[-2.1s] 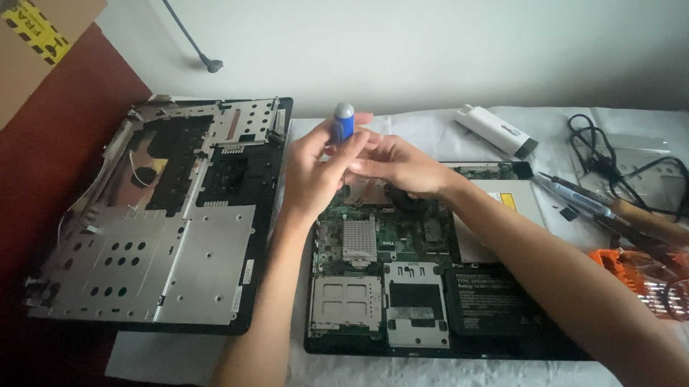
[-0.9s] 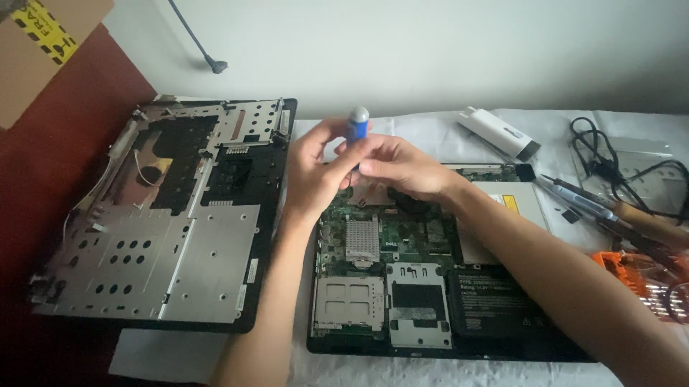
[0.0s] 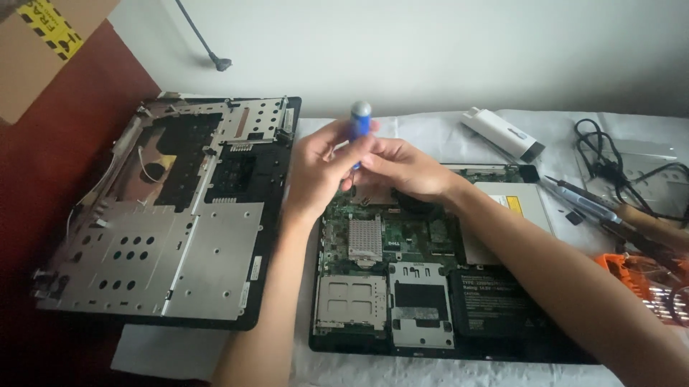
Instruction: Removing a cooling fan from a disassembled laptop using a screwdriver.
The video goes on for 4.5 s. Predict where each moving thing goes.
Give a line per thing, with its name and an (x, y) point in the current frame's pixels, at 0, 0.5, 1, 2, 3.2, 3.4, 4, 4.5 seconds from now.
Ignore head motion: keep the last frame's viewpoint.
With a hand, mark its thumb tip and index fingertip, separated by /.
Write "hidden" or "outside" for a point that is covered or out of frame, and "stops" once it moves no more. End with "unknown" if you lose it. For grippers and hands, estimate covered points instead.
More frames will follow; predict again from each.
blue and grey screwdriver: (360, 129) (356, 133) (345, 139) (350, 132) (346, 135) (346, 132) (349, 135) (334, 152)
left hand: (375, 139)/(374, 128) (378, 146)/(371, 146) (381, 144)/(374, 140) (361, 132)/(369, 120) (379, 143)/(369, 128) (369, 137)/(371, 117) (379, 148)/(369, 123) (354, 125)/(363, 112)
right hand: (355, 158)/(345, 164) (351, 167)/(341, 171) (349, 181)/(332, 169) (351, 161)/(336, 162) (344, 166)/(335, 166) (345, 162)/(333, 166) (350, 165)/(340, 161) (340, 178)/(327, 171)

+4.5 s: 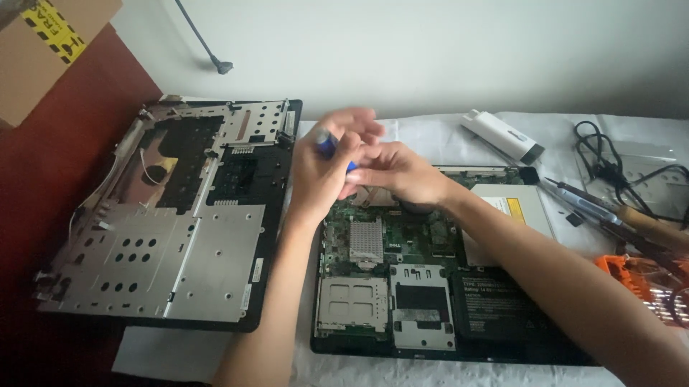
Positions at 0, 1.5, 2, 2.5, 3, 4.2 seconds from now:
blue and grey screwdriver: (336, 154) (348, 139) (349, 138) (358, 135) (346, 134) (351, 143)
left hand: (356, 126)/(365, 114) (350, 126)/(375, 101) (351, 127)/(375, 101) (368, 131)/(372, 105) (375, 139)/(342, 108) (355, 142)/(370, 132)
right hand: (342, 180)/(328, 173) (340, 180)/(335, 160) (343, 181)/(340, 160) (346, 178)/(343, 160) (342, 186)/(336, 164) (344, 195)/(342, 184)

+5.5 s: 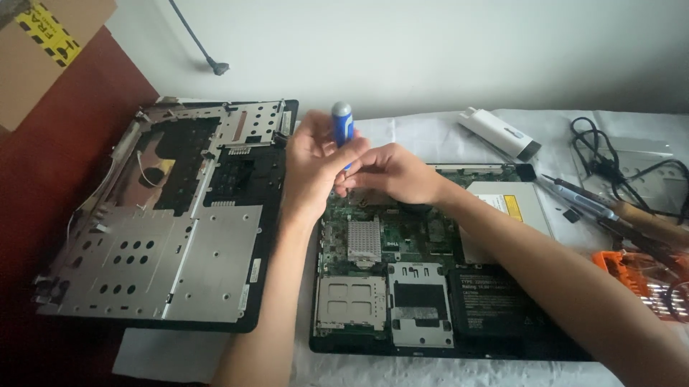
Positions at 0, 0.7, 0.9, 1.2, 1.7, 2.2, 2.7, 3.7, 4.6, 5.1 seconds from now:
blue and grey screwdriver: (343, 134) (350, 133) (347, 132) (354, 129) (358, 106) (396, 133) (398, 135) (407, 144) (404, 146) (401, 146)
left hand: (368, 139)/(345, 131) (359, 131)/(365, 109) (376, 144)/(347, 124) (360, 129)/(364, 106) (383, 136)/(374, 108) (412, 154)/(416, 142) (412, 153)/(418, 144) (424, 167)/(423, 158) (422, 169)/(421, 158) (421, 171)/(418, 162)
right hand: (339, 187)/(331, 185) (342, 181)/(336, 183) (343, 182)/(335, 183) (346, 179)/(337, 178) (365, 162)/(354, 154) (397, 179)/(390, 178) (397, 181)/(387, 177) (400, 188)/(394, 185) stops

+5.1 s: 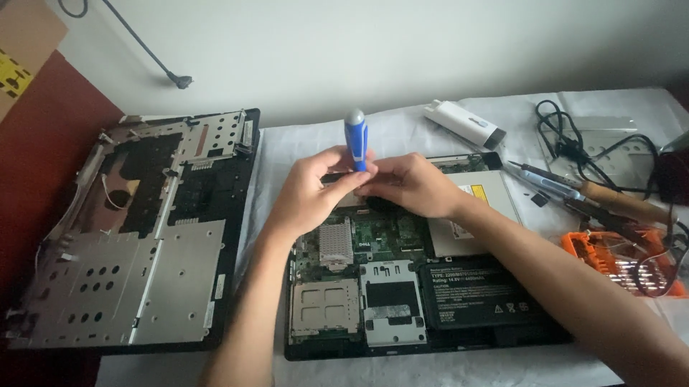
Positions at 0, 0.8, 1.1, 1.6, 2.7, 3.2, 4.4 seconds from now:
blue and grey screwdriver: (357, 148) (353, 135) (354, 131) (347, 139) (363, 133) (366, 124) (348, 142)
left hand: (375, 173)/(374, 163) (368, 152)/(364, 136) (365, 149)/(366, 135) (377, 152)/(345, 153) (380, 157)/(372, 135) (367, 147)/(371, 131) (379, 148)/(363, 137)
right hand: (366, 192)/(357, 188) (370, 172)/(360, 173) (369, 170)/(359, 169) (359, 182)/(354, 175) (366, 173)/(359, 172) (361, 169)/(355, 171) (357, 168)/(353, 154)

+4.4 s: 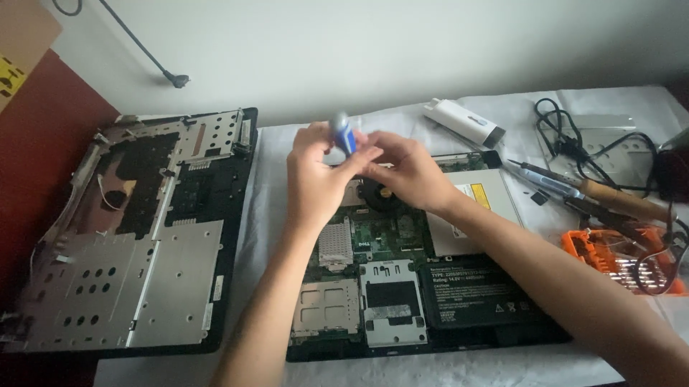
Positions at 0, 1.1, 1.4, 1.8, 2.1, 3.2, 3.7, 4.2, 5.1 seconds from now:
blue and grey screwdriver: (347, 141) (313, 124) (325, 130) (327, 131) (328, 131) (328, 133) (329, 147) (359, 170) (362, 181)
black laptop cooling fan: (382, 193) (382, 193) (382, 193) (382, 193) (385, 189) (386, 189) (387, 177) (392, 176) (397, 178)
left hand: (378, 147)/(362, 136) (335, 131)/(320, 131) (346, 137)/(331, 136) (347, 139)/(331, 135) (346, 138)/(332, 135) (347, 141)/(331, 138) (340, 144)/(338, 144) (369, 182)/(363, 166) (364, 178)/(376, 166)
right hand: (356, 167)/(352, 153) (394, 206)/(391, 184) (392, 204)/(390, 194) (391, 206)/(390, 193) (392, 209)/(394, 187) (394, 206)/(388, 185) (405, 183)/(394, 180) (403, 185)/(392, 174) (413, 186)/(411, 182)

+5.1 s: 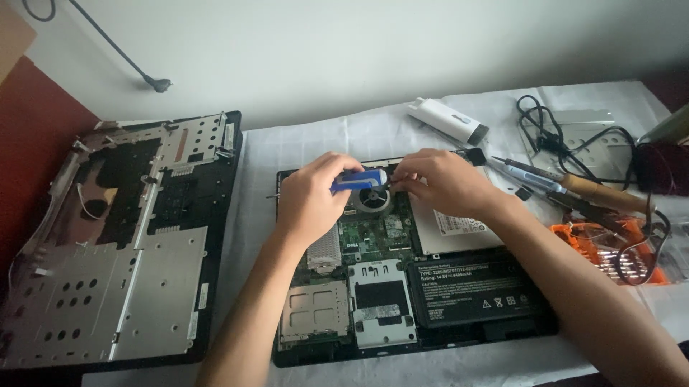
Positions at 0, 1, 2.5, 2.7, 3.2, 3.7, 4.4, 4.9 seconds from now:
blue and grey screwdriver: (347, 183) (323, 159) (336, 166) (338, 168) (341, 170) stops
black laptop cooling fan: (379, 180) (366, 156) (376, 167) (377, 170) (380, 172) stops
left hand: (349, 180)/(360, 168) (355, 155)/(344, 147) (368, 171)/(358, 157) (369, 172)/(360, 158) (372, 175)/(361, 160) stops
right hand: (398, 186)/(396, 183) (399, 152)/(392, 158) (392, 168)/(385, 155) (390, 171)/(382, 154) (387, 184)/(379, 156) (391, 183)/(379, 158) stops

